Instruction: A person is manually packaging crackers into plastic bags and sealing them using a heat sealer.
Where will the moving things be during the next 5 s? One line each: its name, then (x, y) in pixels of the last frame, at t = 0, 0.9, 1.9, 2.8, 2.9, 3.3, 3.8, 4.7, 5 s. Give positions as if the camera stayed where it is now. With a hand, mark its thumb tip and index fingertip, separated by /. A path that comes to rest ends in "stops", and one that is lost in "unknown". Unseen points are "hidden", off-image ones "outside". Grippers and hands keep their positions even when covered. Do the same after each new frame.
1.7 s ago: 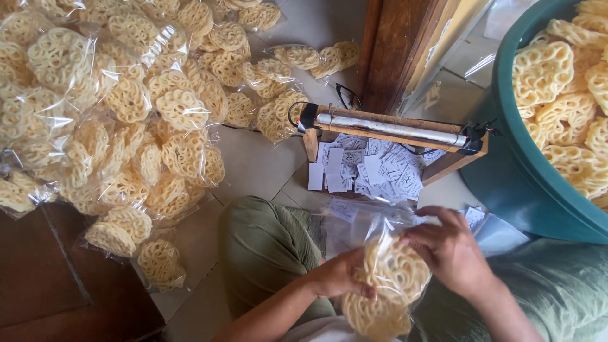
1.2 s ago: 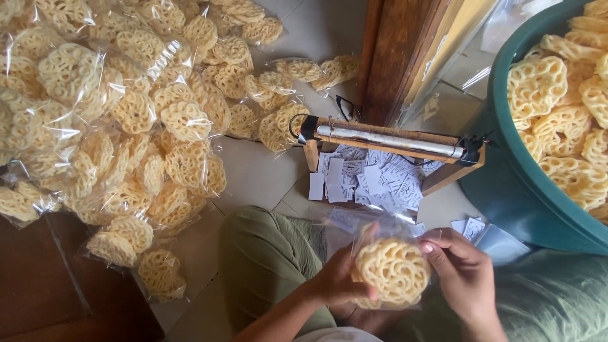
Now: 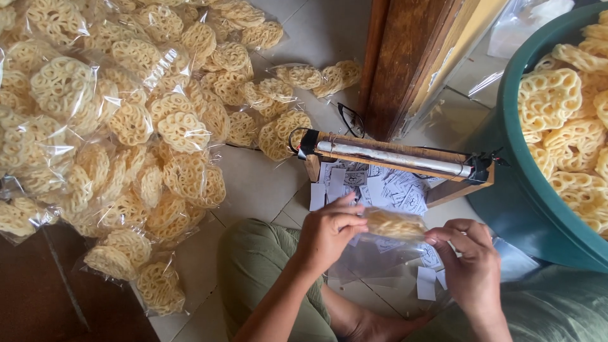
clear bag of crackers: (392, 226) (390, 210) (398, 234) (284, 120) (268, 103) (224, 59) stops
clear bag of crackers: hidden hidden hidden (380, 264) (377, 248) (379, 263) (408, 283) (387, 250) (411, 270)
left hand: (363, 228)/(366, 227) (351, 171)/(352, 172) (388, 241)/(382, 241) (381, 244)/(387, 242) (386, 265)/(382, 243) (390, 270)/(392, 272) (415, 301)/(408, 251) (363, 276)/(367, 271) (421, 290)/(424, 288)
right hand: (431, 241)/(429, 234) (448, 186)/(443, 186) (410, 239)/(412, 237) (510, 295)/(534, 253) (493, 298)/(515, 251) (430, 313)/(450, 250) (443, 305)/(436, 298) outside outside

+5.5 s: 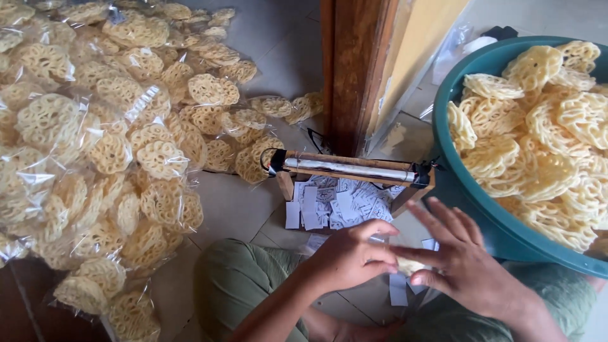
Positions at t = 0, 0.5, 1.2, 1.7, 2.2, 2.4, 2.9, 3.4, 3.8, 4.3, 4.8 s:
clear bag of crackers: (394, 261) (392, 249) (390, 258) (367, 277) (355, 254) (362, 260) (355, 259) (353, 241) (347, 241) (343, 217) (344, 213)
round lattice cracker: (407, 264) (388, 255) (384, 266) (360, 288) hidden hidden hidden hidden hidden hidden hidden
round lattice cracker: hidden hidden (402, 247) (374, 269) hidden hidden hidden hidden hidden hidden hidden
left hand: (390, 268)/(390, 268) (391, 263)/(395, 256) (383, 263)/(388, 258) (372, 285)/(372, 205) (324, 245)/(335, 213) (343, 252)/(338, 248) (328, 233)/(317, 234) (335, 222)/(338, 222) (322, 206)/(320, 202) (312, 183)/(313, 183) (314, 179)/(314, 179)
right hand: (410, 282)/(393, 252) (483, 153)/(509, 123) (419, 261)/(399, 221) (384, 269)/(359, 251) (399, 243)/(396, 240) (407, 266)/(403, 268) (413, 247)/(426, 247) (396, 236)/(395, 231) (400, 215)/(396, 216) (388, 186)/(384, 187) (389, 184)/(386, 185)

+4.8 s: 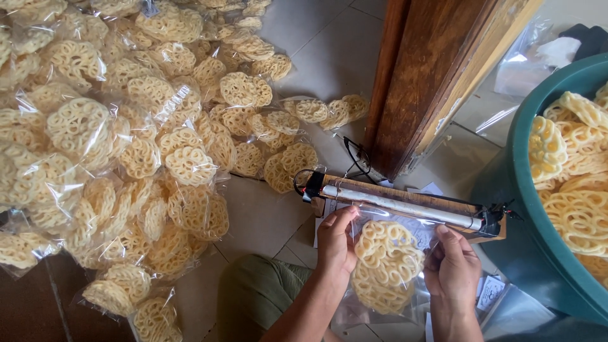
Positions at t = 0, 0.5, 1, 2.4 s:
left hand: (352, 213)/(352, 211) (353, 212)/(352, 211) (361, 210)/(361, 209) outside
right hand: (446, 229)/(442, 231) (449, 231)/(445, 233) (456, 234)/(452, 237) outside

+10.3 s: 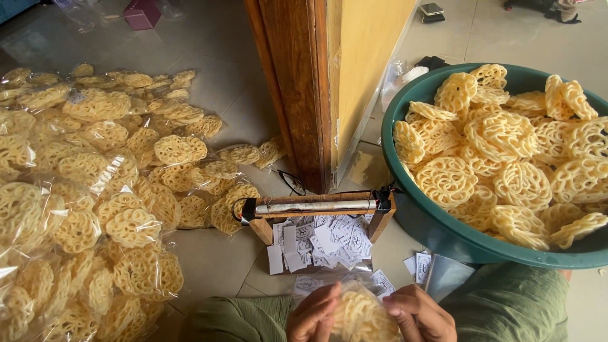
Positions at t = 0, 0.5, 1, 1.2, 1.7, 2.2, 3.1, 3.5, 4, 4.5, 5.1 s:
clear bag of crackers: (361, 314) (366, 315) (356, 313) (353, 309) (352, 297) (323, 274) (316, 251) (315, 252) (320, 288) hidden hidden
left hand: (333, 318)/(330, 303) (327, 311)/(325, 310) (320, 293)/(311, 298) (323, 294)/(331, 289) (326, 295)/(328, 291) (288, 249)/(290, 247) (281, 225)/(283, 225) (281, 225)/(283, 225) (306, 300)/(301, 302) (318, 300)/(315, 288) (343, 307)/(335, 316)
right hand: (389, 309)/(387, 308) (404, 306)/(402, 304) (403, 289)/(410, 288) (402, 297)/(385, 295) (381, 300)/(377, 294) (366, 243)/(361, 247) (357, 222)/(355, 223) (356, 224)/(355, 226) (342, 293)/(340, 294) (434, 299)/(434, 292) (390, 324)/(383, 305)

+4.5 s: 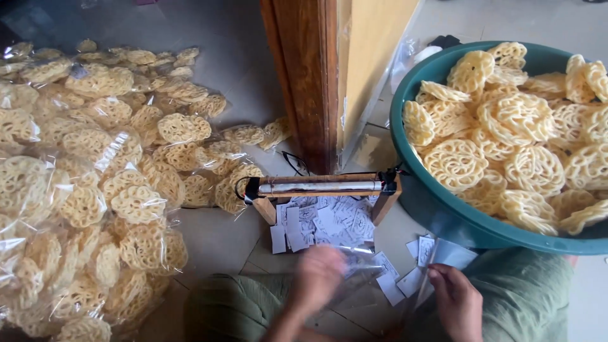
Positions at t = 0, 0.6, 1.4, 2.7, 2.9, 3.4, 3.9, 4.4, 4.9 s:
clear plastic bag: (353, 266) (346, 269) (362, 271) (370, 261) (369, 261) (353, 243) (359, 268) (352, 311) (335, 323)
round lattice cracker: (456, 163) (456, 163) (456, 163) (394, 231) (385, 242) (362, 256) (350, 296) (340, 334) outside
round lattice cracker: (418, 123) (418, 123) (418, 123) (418, 123) (418, 123) (417, 114) (389, 229) (368, 297) (345, 312)
left hand: (321, 277)/(317, 266) (344, 288)/(337, 296) (359, 265)/(360, 266) (364, 264)/(368, 258) (364, 262)/(366, 257) (352, 261)/(351, 258) (357, 272)/(360, 263) (356, 289)/(356, 281) (339, 293)/(339, 289)
right hand: (433, 280)/(434, 274) (389, 303)/(383, 285) (376, 287)/(367, 257) (420, 245)/(427, 224) (411, 253)/(399, 237) (421, 127)/(440, 94) (423, 230)/(406, 203) (358, 275)/(358, 270) (341, 285)/(334, 277)

